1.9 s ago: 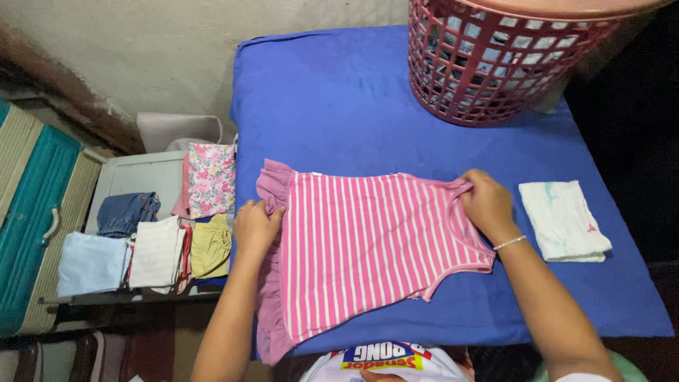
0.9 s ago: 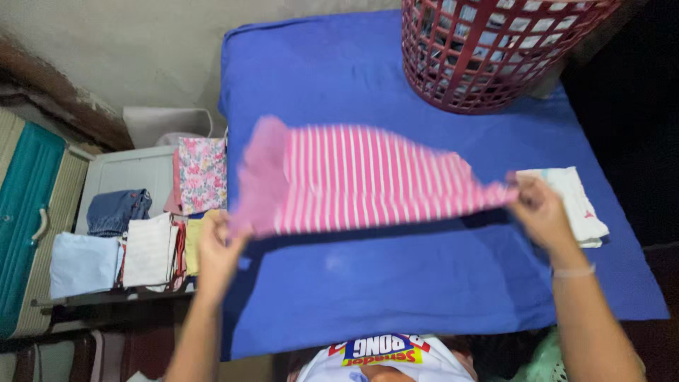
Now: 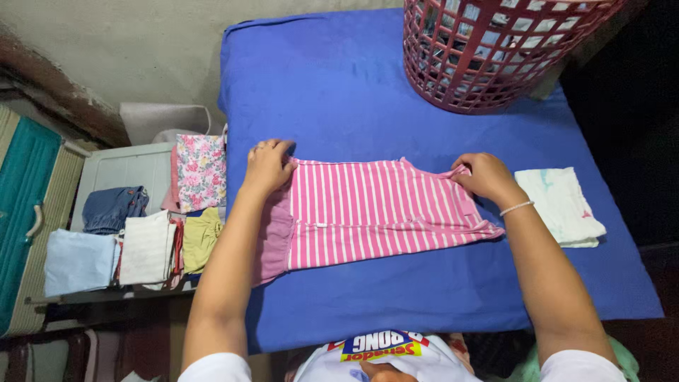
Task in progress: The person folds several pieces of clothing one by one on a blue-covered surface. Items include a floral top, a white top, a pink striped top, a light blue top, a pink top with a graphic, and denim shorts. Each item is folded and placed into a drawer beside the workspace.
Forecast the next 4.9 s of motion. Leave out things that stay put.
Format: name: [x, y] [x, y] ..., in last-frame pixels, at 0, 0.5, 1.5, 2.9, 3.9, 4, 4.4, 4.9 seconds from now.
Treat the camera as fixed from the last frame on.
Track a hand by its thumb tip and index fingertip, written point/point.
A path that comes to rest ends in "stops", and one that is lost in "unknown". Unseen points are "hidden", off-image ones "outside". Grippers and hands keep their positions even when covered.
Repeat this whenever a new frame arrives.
pink striped ruffled top: [366, 212] [365, 231] [363, 225] [340, 231] [301, 235] stops
left hand: [294, 163]/[289, 143] [282, 253]/[282, 239] [330, 230]/[326, 197] [378, 247]/[377, 218] [282, 241]/[266, 203] [273, 242]/[257, 205] [287, 238]/[269, 209] [291, 228]/[263, 216]
right hand: [454, 179]/[456, 168] [489, 218]/[486, 206] [468, 194]/[484, 193] [403, 227]/[415, 191] [326, 289]/[318, 233] [321, 284]/[311, 235] [298, 253]/[293, 217] [312, 238]/[320, 201]

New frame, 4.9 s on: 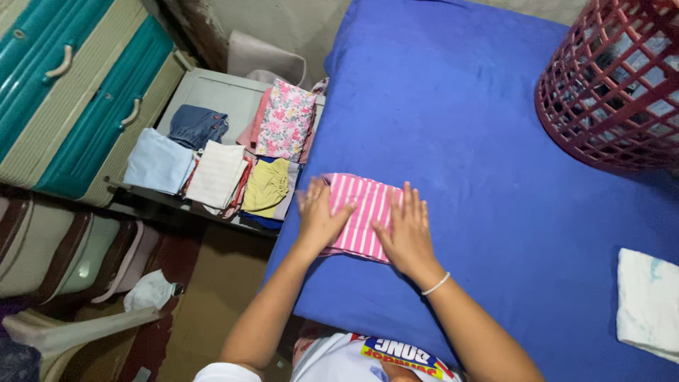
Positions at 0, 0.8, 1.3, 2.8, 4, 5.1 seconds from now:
pink striped ruffled top: [359, 215] [192, 213] [210, 245] [284, 127] [284, 118] [284, 118]
red plastic laundry basket: [615, 85] [615, 85] [615, 85] [615, 85] [615, 85] outside
left hand: [355, 205]/[330, 184] [173, 212]/[166, 202] [190, 250]/[194, 242] [280, 136]/[275, 136] [383, 166]/[389, 127] [572, 148]/[607, 124]
right hand: [374, 223]/[393, 189] [421, 205]/[431, 180] [421, 202]/[430, 177] [420, 203]/[431, 180] [460, 179]/[466, 158] outside

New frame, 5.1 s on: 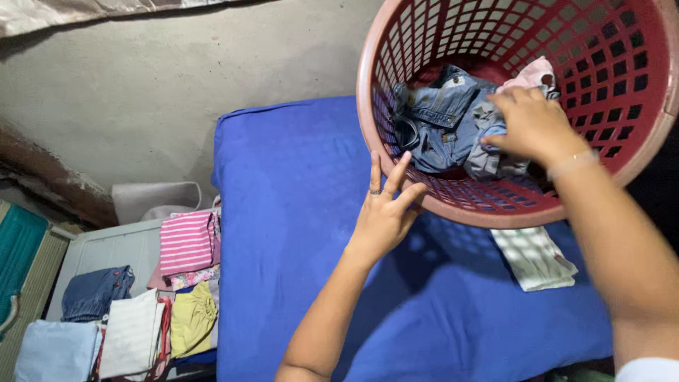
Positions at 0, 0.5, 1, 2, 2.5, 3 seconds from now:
red plastic laundry basket: [520, 101] [491, 105] [455, 150] stops
small gray garment: [490, 143] [462, 152] [405, 169] [317, 260] [326, 248] [337, 286]
light blue lace-trimmed top: hidden hidden [430, 272] [349, 366] stops
left hand: [415, 210]/[423, 189] [439, 173]/[437, 136] [378, 256]/[345, 167] [277, 271]/[278, 267] [255, 231]/[252, 223] [276, 280]/[286, 261]

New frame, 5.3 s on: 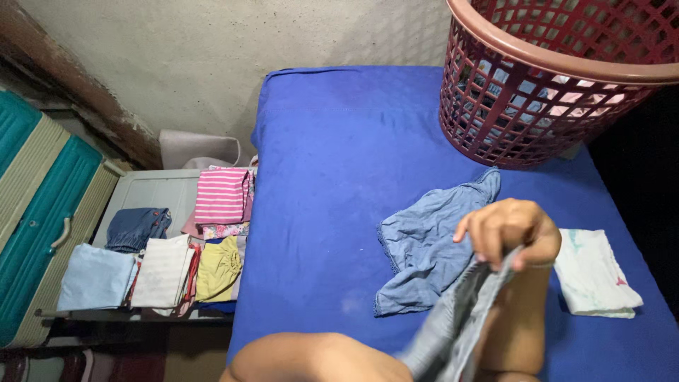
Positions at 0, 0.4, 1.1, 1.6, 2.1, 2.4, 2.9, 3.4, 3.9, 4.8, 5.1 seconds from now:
small gray garment: [462, 318] [409, 272] [321, 246] [322, 252] [332, 227] [339, 223] [364, 176] [389, 140] [384, 136] [390, 134] [392, 132]
left hand: outside [305, 293]/[289, 267] [277, 293]/[270, 276] [309, 252]/[299, 236] [336, 233]/[347, 214] [346, 217]/[354, 193] [300, 184]/[301, 182] [324, 195]/[324, 192] stops
right hand: [525, 269]/[529, 250] [539, 269]/[541, 253] [385, 243]/[378, 236] [339, 252]/[341, 247] [344, 217]/[332, 207] [358, 213]/[338, 204] [387, 167]/[367, 164] [426, 132]/[431, 125] [396, 147]/[387, 127] [420, 151]/[412, 121] [387, 142]/[378, 126]

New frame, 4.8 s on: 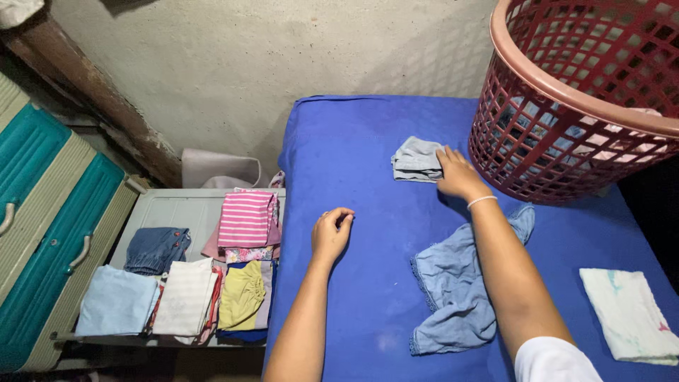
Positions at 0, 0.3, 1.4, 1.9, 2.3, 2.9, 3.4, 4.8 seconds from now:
light blue lace-trimmed top: [462, 286] [462, 286] [462, 286] [459, 285] [372, 326] outside [412, 264] [410, 279]
left hand: [351, 216]/[351, 213] [351, 216]/[352, 213] [347, 215]/[347, 212] [428, 257]/[420, 250] [365, 317]/[360, 301] outside [298, 208]/[286, 183] [360, 212]/[349, 208]
right hand: [445, 177]/[438, 147] [412, 166]/[403, 150] [431, 207]/[432, 180] [467, 251]/[480, 240] [484, 332]/[465, 266] [373, 363]/[341, 340] [530, 233]/[553, 202] [483, 226]/[484, 221]

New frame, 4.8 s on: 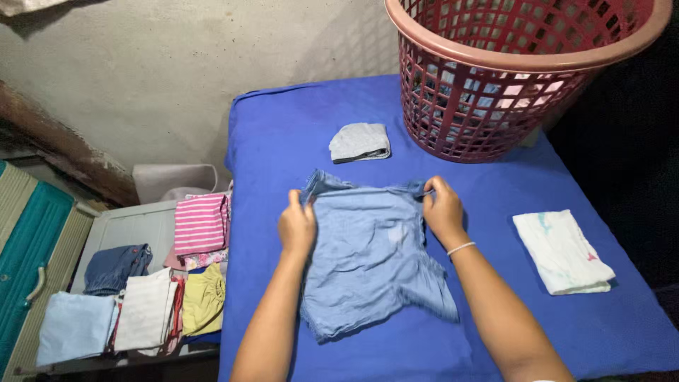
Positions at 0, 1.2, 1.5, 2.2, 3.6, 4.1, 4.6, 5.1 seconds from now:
light blue lace-trimmed top: [366, 255] [366, 252] [365, 254] [363, 250] [357, 236] [362, 234] [357, 232] [360, 256]
left hand: [311, 199]/[301, 197] [295, 222]/[295, 217] [298, 209]/[296, 208] [303, 248]/[304, 240] [297, 242]/[291, 229] [333, 253]/[334, 227] [389, 255]/[383, 220] [316, 319]/[324, 309]
right hand: [427, 193]/[428, 189] [439, 213]/[437, 208] [425, 184]/[423, 195] [420, 203]/[414, 194] [400, 215]/[397, 199] [397, 211]/[414, 201] [410, 209]/[407, 196] [459, 260]/[453, 256]

